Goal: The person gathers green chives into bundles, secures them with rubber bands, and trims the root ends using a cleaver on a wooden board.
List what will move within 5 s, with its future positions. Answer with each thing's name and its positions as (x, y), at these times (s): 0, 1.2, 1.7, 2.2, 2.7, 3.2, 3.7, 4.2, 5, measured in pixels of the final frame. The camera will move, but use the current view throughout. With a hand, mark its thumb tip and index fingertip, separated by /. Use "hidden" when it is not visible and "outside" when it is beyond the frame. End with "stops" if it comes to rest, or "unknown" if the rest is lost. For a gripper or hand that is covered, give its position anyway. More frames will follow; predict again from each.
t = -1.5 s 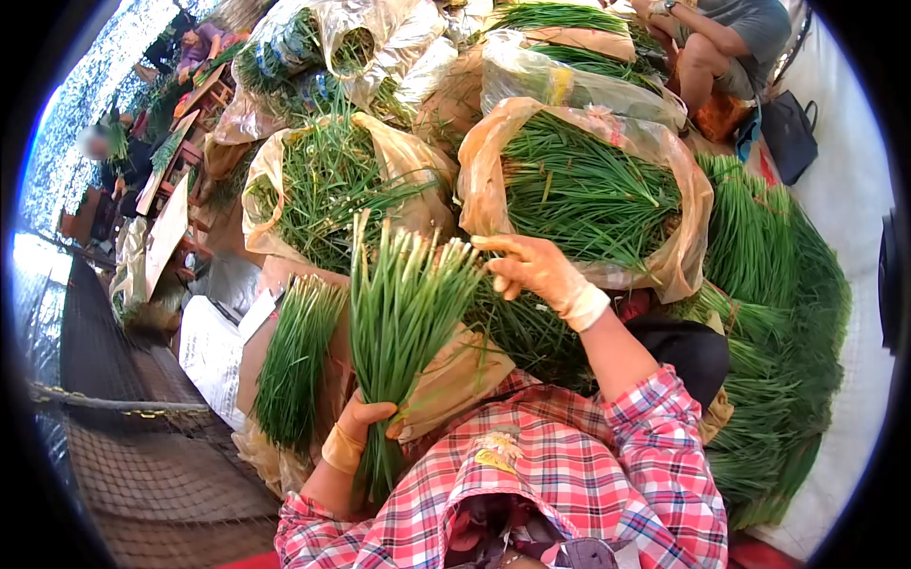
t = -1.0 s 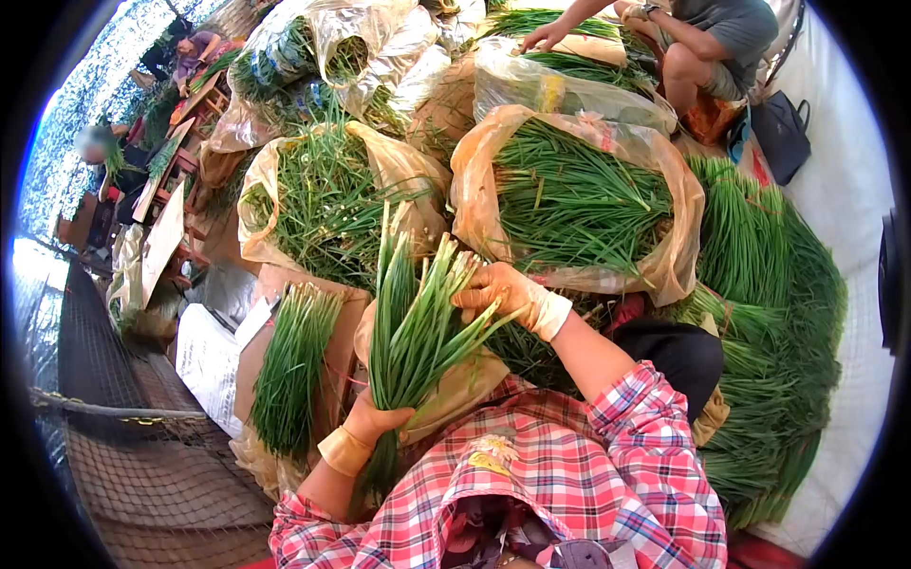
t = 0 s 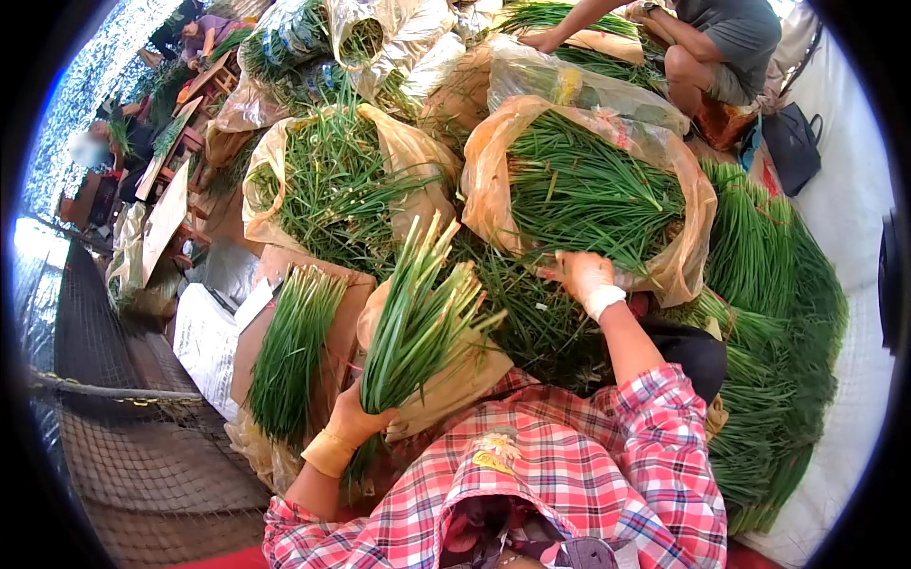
bunch of green chives with pale ends: (403, 346) (420, 363) (424, 367) (417, 366) (413, 370) (380, 340) (396, 339) (407, 346) (395, 335)
left hand: (395, 409)/(385, 375) (394, 430)/(391, 394) (397, 435)/(398, 398) (399, 430)/(398, 391) (396, 433)/(395, 393) (367, 407)/(386, 383) (388, 407)/(406, 378) (393, 413)/(409, 386) (387, 396)/(405, 373)
right hand: (555, 276)/(562, 262) (476, 295)/(458, 251) (459, 290)/(453, 283) (524, 264)/(514, 232) (506, 243)/(501, 243) (531, 267)/(520, 259) (541, 246)/(539, 254) (530, 247)/(532, 243) (549, 234)/(546, 237)

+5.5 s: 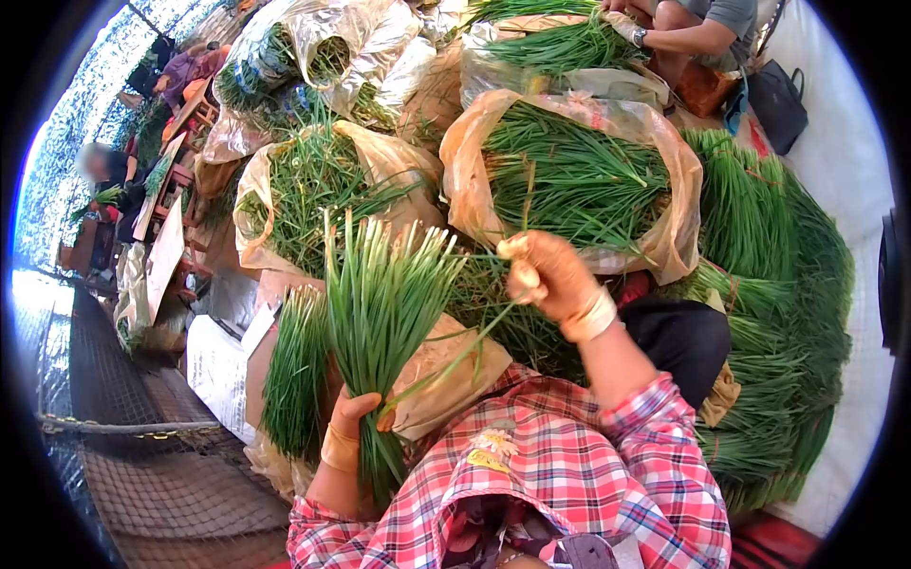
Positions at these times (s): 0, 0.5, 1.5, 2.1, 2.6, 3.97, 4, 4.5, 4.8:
bunch of green chives with pale ends: (377, 334) (390, 338) (381, 351) (475, 284) (461, 297) (475, 338) (470, 329) (469, 327) (473, 290)
left hand: (373, 395)/(387, 382) (385, 409)/(397, 385) (373, 417)/(382, 393) (462, 373)/(441, 309) (493, 369)/(487, 332) (476, 378)/(501, 340) (472, 375)/(495, 335) (490, 389)/(460, 324) (487, 364)/(463, 316)
right hand: (530, 240)/(506, 254) (471, 279)/(472, 290) (568, 312)/(556, 291) (480, 279)/(452, 274) (463, 309)/(434, 292) (522, 172)/(510, 158) (547, 138)/(536, 143) (481, 285)/(463, 278) (498, 263)/(540, 217)

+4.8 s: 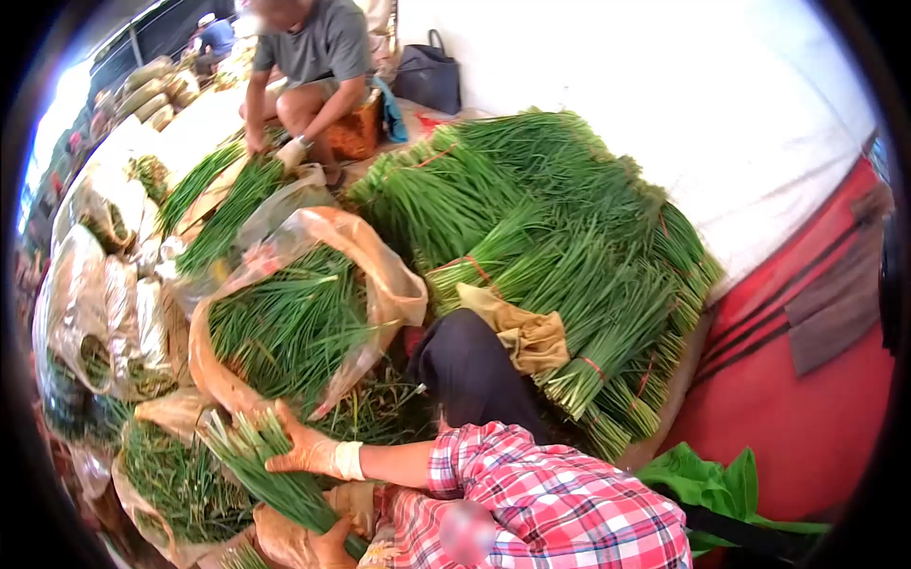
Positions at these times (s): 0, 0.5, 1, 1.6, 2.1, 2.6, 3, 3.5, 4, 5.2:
bunch of green chives with pale ends: (282, 484) (277, 503) (290, 539) (295, 554) (294, 558) (308, 555) (310, 564) (305, 556) (317, 554) (300, 555)
left hand: (342, 518)/(305, 499) (324, 547)/(285, 519) outside/(295, 553) outside/(296, 543) outside/(290, 538) outside/(300, 541) outside/(297, 551) outside/(308, 543) outside/(311, 540) outside/(279, 562)
right hand: (269, 460)/(274, 399) (286, 467)/(288, 477) (316, 398)/(323, 386) (275, 381)/(281, 390) (258, 521)/(237, 492) (273, 503)/(282, 503) (263, 398)/(266, 405) (254, 504)/(259, 501) (276, 492)/(280, 489) (298, 446)/(306, 440)

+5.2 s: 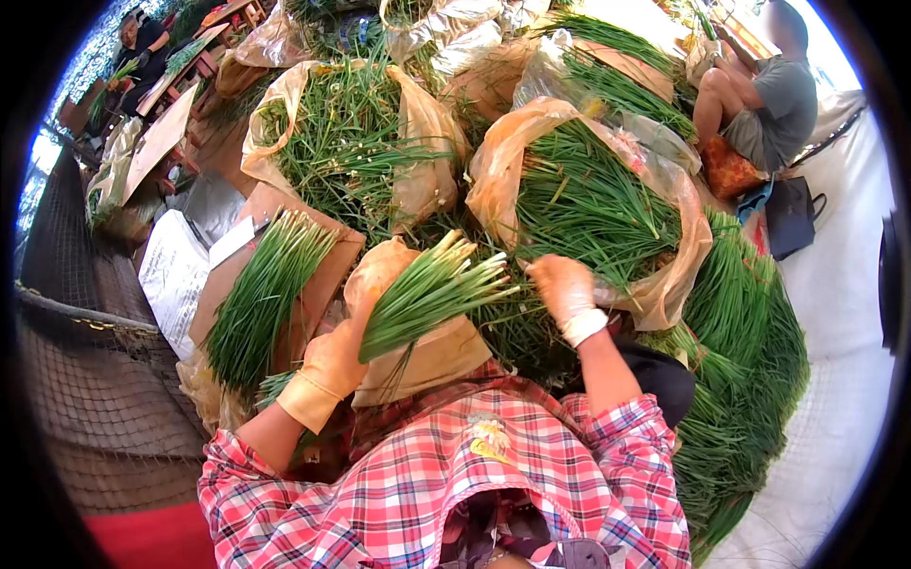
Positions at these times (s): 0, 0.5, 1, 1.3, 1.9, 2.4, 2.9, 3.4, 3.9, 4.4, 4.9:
bunch of green chives with pale ends: (399, 316) (381, 323) (410, 331) (420, 328) (425, 328) (426, 330) (384, 311) (500, 251) (551, 312) (514, 365) (518, 366)
left hand: (368, 352)/(370, 294) (373, 363)/(361, 300) (410, 383)/(415, 330) (414, 387)/(407, 314) (418, 387)/(406, 311) (421, 389)/(411, 308) (383, 377)/(397, 343) (483, 327)/(470, 241) (482, 256)/(493, 207) (485, 287)/(510, 237) (508, 294)/(518, 232)
right hand: (531, 269)/(537, 273) (553, 262)/(554, 267) (474, 257)/(474, 241) (469, 235)/(470, 249) (468, 260)/(465, 257) (474, 266)/(464, 262) (574, 302)/(578, 272) (502, 234)/(482, 223) (538, 296)/(516, 272) (520, 322)/(500, 323) (510, 311)/(513, 291)

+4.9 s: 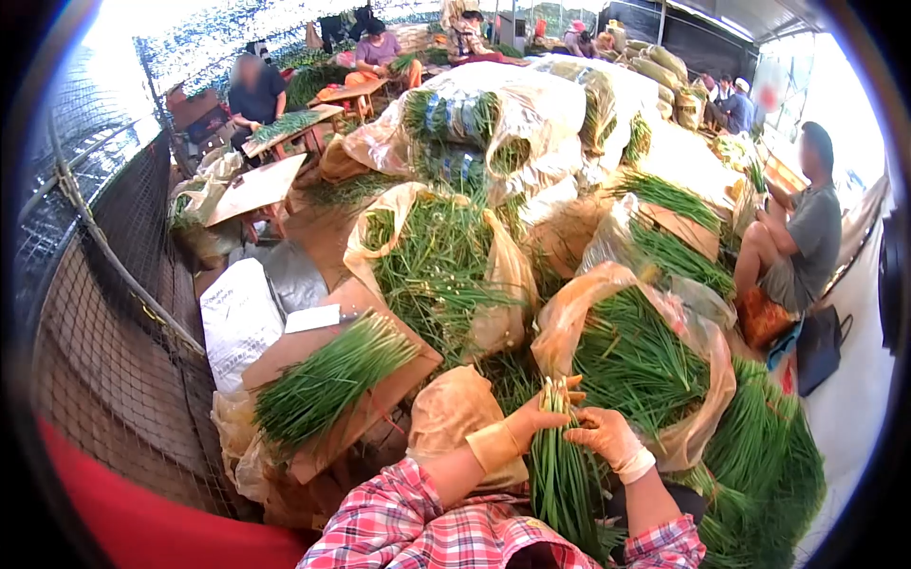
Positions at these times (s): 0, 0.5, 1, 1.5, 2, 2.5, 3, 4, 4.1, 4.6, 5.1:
bunch of green chives with pale ends: (562, 477) (563, 479) (560, 479) (568, 471) (575, 482) (586, 474) (512, 315) (389, 277) (312, 294) (319, 369) (349, 362)
left hand: (568, 420)/(579, 377) (576, 426)/(584, 395) (564, 415)/(572, 385) (554, 414)/(575, 390) (589, 437)/(604, 411) (578, 397)/(584, 385) (407, 260)/(414, 253) (408, 449)/(407, 421) (360, 418)/(353, 394) (358, 383)/(329, 334) (357, 385)/(338, 337)
right hand: (565, 433)/(568, 421) (587, 417)/(597, 417) (619, 408)/(626, 376) (585, 437)/(571, 426) (606, 424)/(598, 408) (582, 413)/(586, 354) (580, 490)/(571, 492) (382, 346)/(381, 319) (345, 345)/(336, 310) (367, 352)/(334, 321) (489, 332)/(485, 316)

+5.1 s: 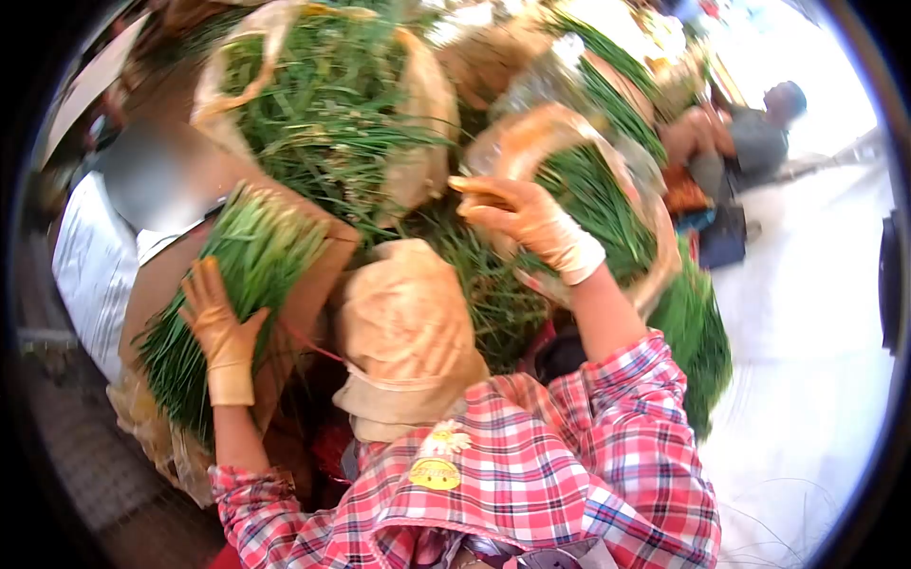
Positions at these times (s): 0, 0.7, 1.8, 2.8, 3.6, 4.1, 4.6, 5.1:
left hand: (257, 314)/(208, 257) (264, 330)/(213, 263) (568, 259)/(574, 244) (609, 128)/(628, 115) (611, 125)/(619, 99) (599, 281)/(594, 277) (595, 329)/(594, 321) (600, 322)/(598, 315)
right hand: (476, 214)/(459, 185) (521, 353)/(514, 356) (629, 244)/(639, 225) (647, 211)/(648, 203) (634, 253)/(650, 216) (637, 262)/(647, 228) (627, 286)/(645, 242) (651, 273)/(649, 258)

